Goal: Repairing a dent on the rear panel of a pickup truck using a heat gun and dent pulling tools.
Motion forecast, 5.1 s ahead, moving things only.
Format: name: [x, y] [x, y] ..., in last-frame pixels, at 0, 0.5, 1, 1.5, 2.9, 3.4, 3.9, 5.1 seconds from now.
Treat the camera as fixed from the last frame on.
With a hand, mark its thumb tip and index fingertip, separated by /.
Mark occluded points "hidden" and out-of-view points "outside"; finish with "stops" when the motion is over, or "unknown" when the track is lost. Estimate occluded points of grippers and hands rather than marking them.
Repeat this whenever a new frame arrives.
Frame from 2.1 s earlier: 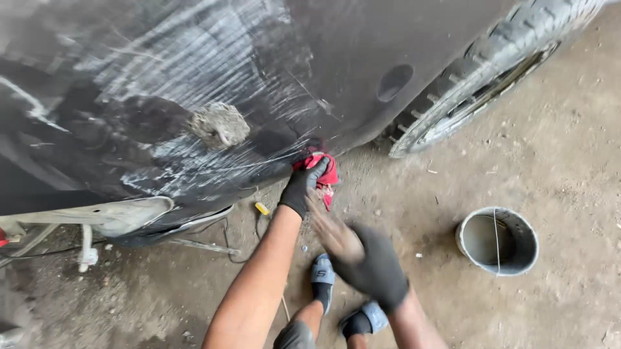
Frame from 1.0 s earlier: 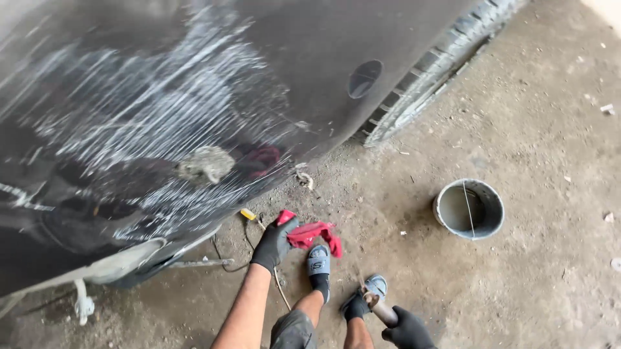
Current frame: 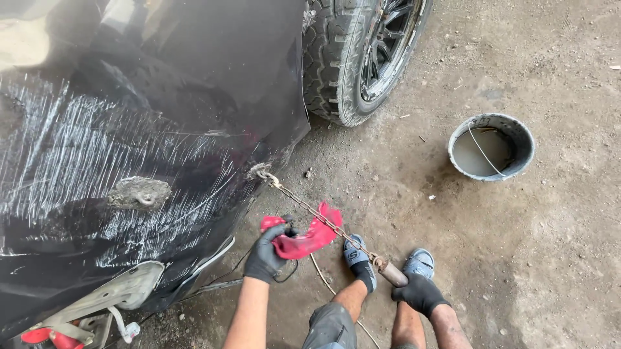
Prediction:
red rag: [306, 236] [320, 342] [288, 276] [300, 183] [289, 176] [294, 179] [294, 179] [345, 245]
chain dent puller with metal handle: [392, 273] [406, 276] [408, 273] [415, 283] [412, 256] [414, 258] [322, 248] hidden
left hand: [277, 226]/[284, 220] [323, 344]/[320, 343] [284, 272]/[286, 269] [302, 174]/[297, 175] [289, 172]/[285, 162] [281, 166]/[287, 158] [283, 161]/[281, 153] [359, 229]/[356, 231]
right hand: [395, 294]/[399, 287] [404, 295]/[406, 286] [408, 296]/[412, 288] [418, 306]/[418, 292] [418, 273]/[419, 259] [420, 276]/[414, 260] [321, 258]/[318, 239] [434, 295]/[433, 282]

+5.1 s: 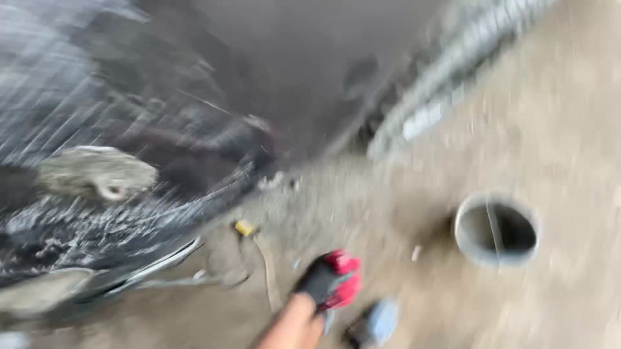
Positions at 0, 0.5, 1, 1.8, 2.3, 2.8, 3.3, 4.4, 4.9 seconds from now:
red rag: [343, 276] hidden hidden outside outside outside outside outside outside

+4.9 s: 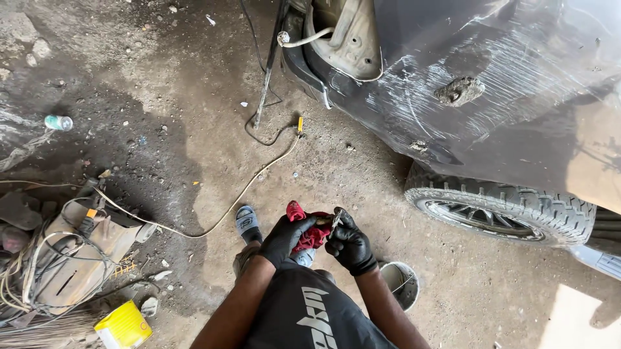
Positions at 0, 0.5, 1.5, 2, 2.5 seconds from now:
red rag: [310, 231] [317, 231] [352, 193] [250, 215] [262, 179]
small metal pull tab: [336, 221] [342, 221] [372, 267] [350, 199] hidden
left hand: [313, 219]/[312, 224] [321, 227]/[317, 233] [351, 192]/[346, 196] [236, 190]/[254, 202] [272, 165]/[279, 162]
right hand: [341, 232]/[337, 210] [339, 240]/[335, 235] [361, 287]/[366, 281] [352, 221]/[352, 202] [282, 162]/[274, 152]

